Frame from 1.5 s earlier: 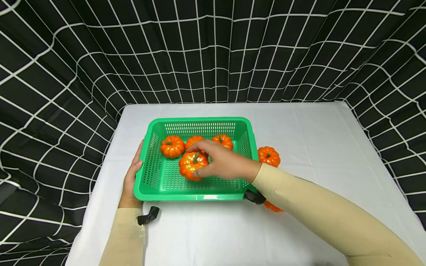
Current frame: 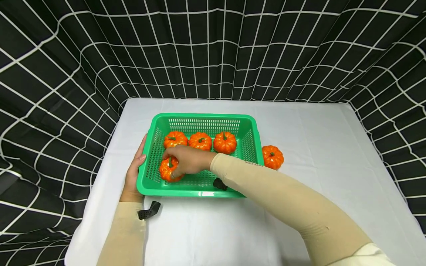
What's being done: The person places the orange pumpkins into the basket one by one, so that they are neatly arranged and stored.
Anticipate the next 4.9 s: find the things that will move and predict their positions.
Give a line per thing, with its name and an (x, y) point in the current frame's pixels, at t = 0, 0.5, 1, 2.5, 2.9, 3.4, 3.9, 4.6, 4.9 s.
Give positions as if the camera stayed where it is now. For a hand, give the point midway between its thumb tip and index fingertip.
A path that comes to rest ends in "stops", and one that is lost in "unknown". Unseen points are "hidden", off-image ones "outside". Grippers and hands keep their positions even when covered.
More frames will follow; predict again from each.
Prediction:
right hand: (172, 169) (172, 172) (176, 166) (226, 127) (255, 123) (280, 139) (275, 154) stops

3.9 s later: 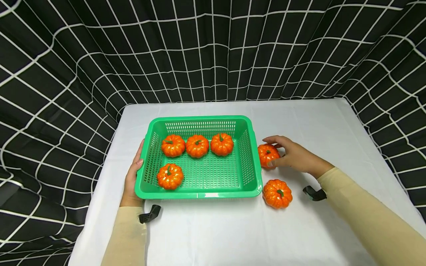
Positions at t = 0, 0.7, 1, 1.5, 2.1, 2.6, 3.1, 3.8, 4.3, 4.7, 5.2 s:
small orange pumpkin: (268, 156) (268, 156) (268, 154) (269, 146) (269, 138) (265, 130) (242, 138) (215, 153) (203, 162) (193, 168) (195, 172)
right hand: (270, 152) (268, 156) (269, 153) (272, 144) (272, 137) (270, 129) (245, 137) (217, 154) (205, 162) (196, 166) (199, 164)

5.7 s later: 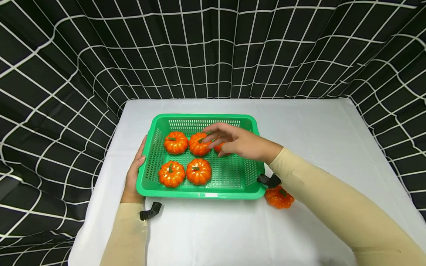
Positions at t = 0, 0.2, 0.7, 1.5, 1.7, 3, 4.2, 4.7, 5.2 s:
small orange pumpkin: (280, 195) (280, 195) (280, 195) (280, 195) (280, 195) (278, 195) (287, 165) (275, 155) (249, 159)
right hand: (216, 141) (223, 136) (240, 132) (283, 127) (290, 133) (283, 191) (291, 164) (279, 154) (252, 158)

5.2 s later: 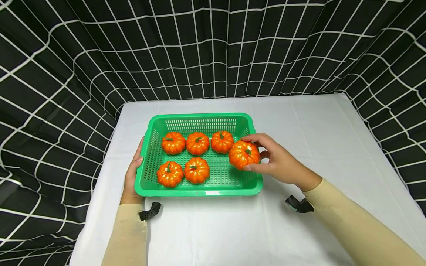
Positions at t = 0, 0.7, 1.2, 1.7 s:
small orange pumpkin: (244, 155) (221, 162) (219, 165) (220, 170)
right hand: (248, 155) (222, 164) (220, 167) (222, 171)

